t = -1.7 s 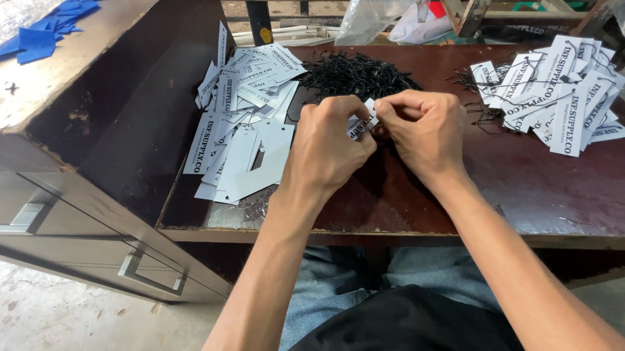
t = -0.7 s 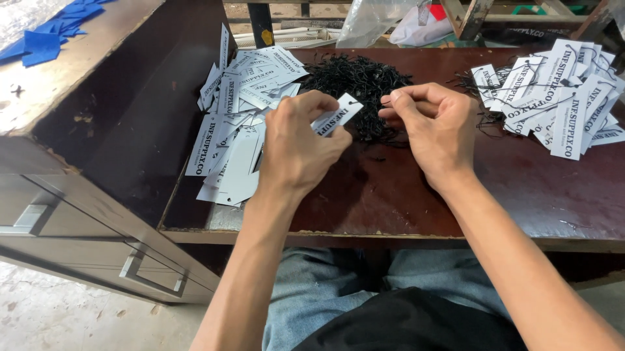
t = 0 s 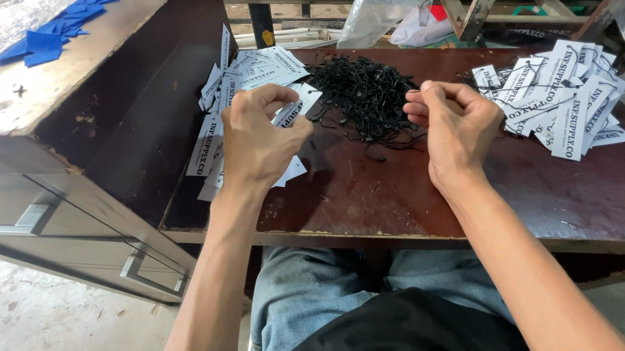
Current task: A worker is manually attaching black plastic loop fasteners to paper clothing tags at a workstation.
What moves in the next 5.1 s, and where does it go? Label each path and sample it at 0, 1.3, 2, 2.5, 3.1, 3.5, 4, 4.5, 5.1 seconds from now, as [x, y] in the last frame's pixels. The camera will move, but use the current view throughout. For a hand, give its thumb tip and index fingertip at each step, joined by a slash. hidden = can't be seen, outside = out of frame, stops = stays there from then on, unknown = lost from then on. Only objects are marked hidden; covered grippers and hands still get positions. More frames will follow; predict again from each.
white printed clothing tag: [295, 108] [328, 104] [598, 72] [599, 84] [602, 112] stops
black loop fastener: [361, 91] [309, 81] hidden hidden hidden hidden hidden hidden hidden
black loop fastener: hidden hidden hidden hidden hidden hidden [387, 108] [409, 112] [426, 47]
left hand: [301, 123]/[297, 101] [336, 98]/[305, 84] [326, 113]/[325, 117] [327, 114]/[332, 121] [331, 112]/[337, 115] [273, 113]/[272, 112] [276, 115]/[273, 106] [290, 110]/[270, 111] [288, 91]/[284, 99]
right hand: [426, 86]/[418, 86] [339, 138]/[341, 138] [594, 94]/[600, 88] [571, 90]/[571, 73] [391, 112]/[390, 108] [372, 119]/[379, 115] [389, 100]/[387, 102] [395, 106]/[401, 110] [431, 26]/[426, 31]

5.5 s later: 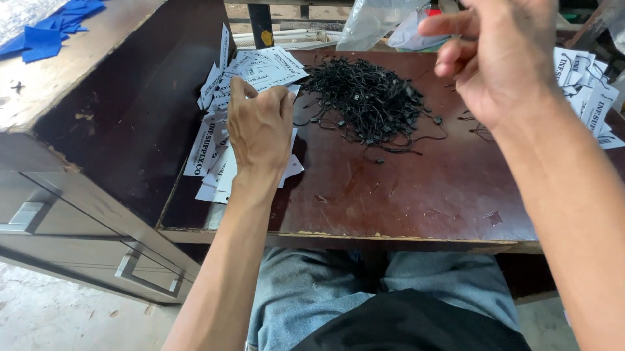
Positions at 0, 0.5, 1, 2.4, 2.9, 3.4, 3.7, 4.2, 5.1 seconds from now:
black loop fastener: [435, 51] [446, 49] [366, 63] [368, 86] [355, 111] [363, 118] [369, 118] [376, 119] [370, 117]
white printed clothing tag: hidden hidden hidden hidden hidden hidden hidden [262, 80] [352, 120]
left hand: [289, 93]/[283, 108] [309, 83]/[302, 97] [349, 49]/[352, 61] [358, 52]/[351, 67] [378, 81]/[370, 101] [291, 117]/[276, 98] [281, 106]/[278, 101] [277, 76]/[270, 66] [350, 127]/[351, 102]
right hand: outside [437, 0]/[434, 24] [378, 56]/[376, 59] [388, 101]/[385, 95] [353, 117]/[351, 90] [366, 114]/[364, 113] [375, 114]/[370, 111] [381, 118]/[376, 111] [370, 119]/[370, 111]

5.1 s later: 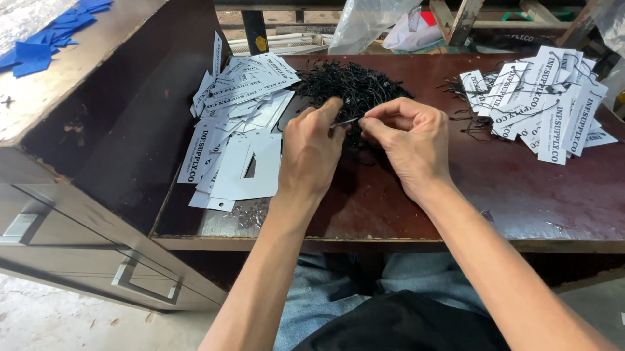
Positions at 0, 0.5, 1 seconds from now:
white printed clothing tag: [342, 123] [344, 107] [348, 113]
left hand: [340, 130]/[341, 105] [344, 113]/[348, 111] [347, 118]/[353, 121]

